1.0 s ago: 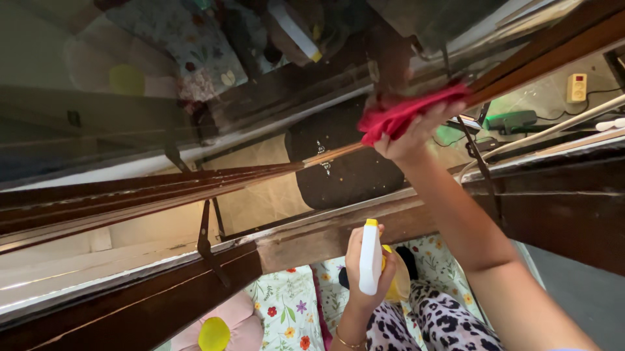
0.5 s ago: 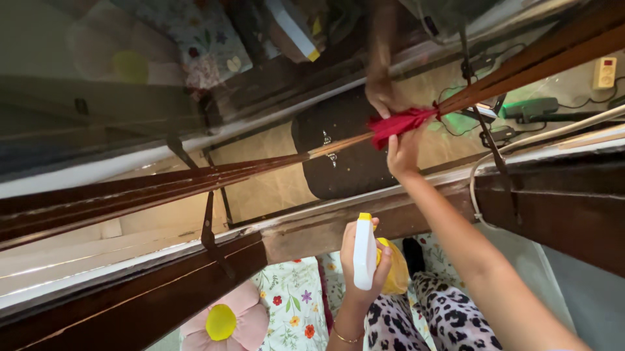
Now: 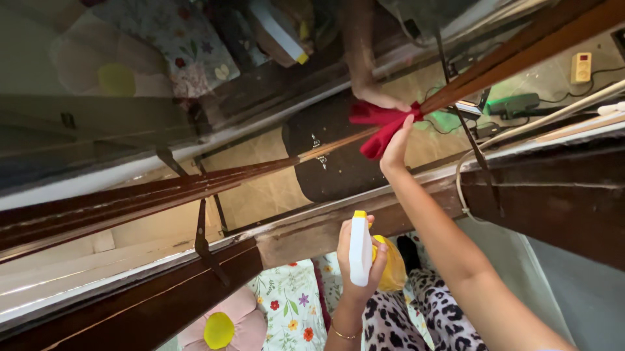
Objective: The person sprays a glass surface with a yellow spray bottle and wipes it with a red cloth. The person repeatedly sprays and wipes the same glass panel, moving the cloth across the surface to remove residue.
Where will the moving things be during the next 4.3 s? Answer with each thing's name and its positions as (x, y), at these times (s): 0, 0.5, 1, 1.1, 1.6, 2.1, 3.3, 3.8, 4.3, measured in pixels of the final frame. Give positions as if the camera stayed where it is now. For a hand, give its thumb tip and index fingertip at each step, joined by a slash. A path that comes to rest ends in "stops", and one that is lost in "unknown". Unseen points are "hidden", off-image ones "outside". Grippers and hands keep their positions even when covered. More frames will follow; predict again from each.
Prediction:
red cloth: (385, 129) (402, 109) (457, 83) (442, 94) (387, 122) (390, 125) (412, 122) (403, 132) (448, 102)
yellow spray bottle with white head: (371, 255) (367, 260) (364, 260) (364, 259) (355, 256) (358, 262) stops
left hand: (382, 245)/(367, 220) (379, 250)/(366, 224) (375, 249)/(363, 224) (375, 249)/(363, 222) (365, 245)/(353, 222) (367, 250)/(355, 226) (365, 254)/(354, 232) stops
right hand: (412, 122)/(399, 109) (401, 128)/(436, 91) (398, 130)/(486, 84) (392, 129)/(449, 98) (373, 130)/(404, 115) (388, 131)/(407, 112) (383, 142)/(384, 128) (381, 159)/(369, 145) (410, 138)/(460, 107)

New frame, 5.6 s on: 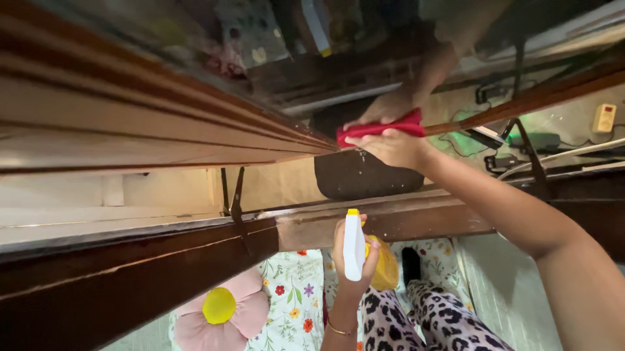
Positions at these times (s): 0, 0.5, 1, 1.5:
red cloth: (383, 130) (473, 17) (397, 122) (385, 174)
yellow spray bottle with white head: (364, 253) (364, 262) (330, 278) (285, 275)
left hand: (374, 243)/(358, 218) (375, 250)/(363, 225) (345, 265)/(322, 235) (307, 253)/(272, 214)
right hand: (370, 153)/(352, 142) (448, 71)/outside (377, 144)/(354, 134) (389, 164)/(386, 154)

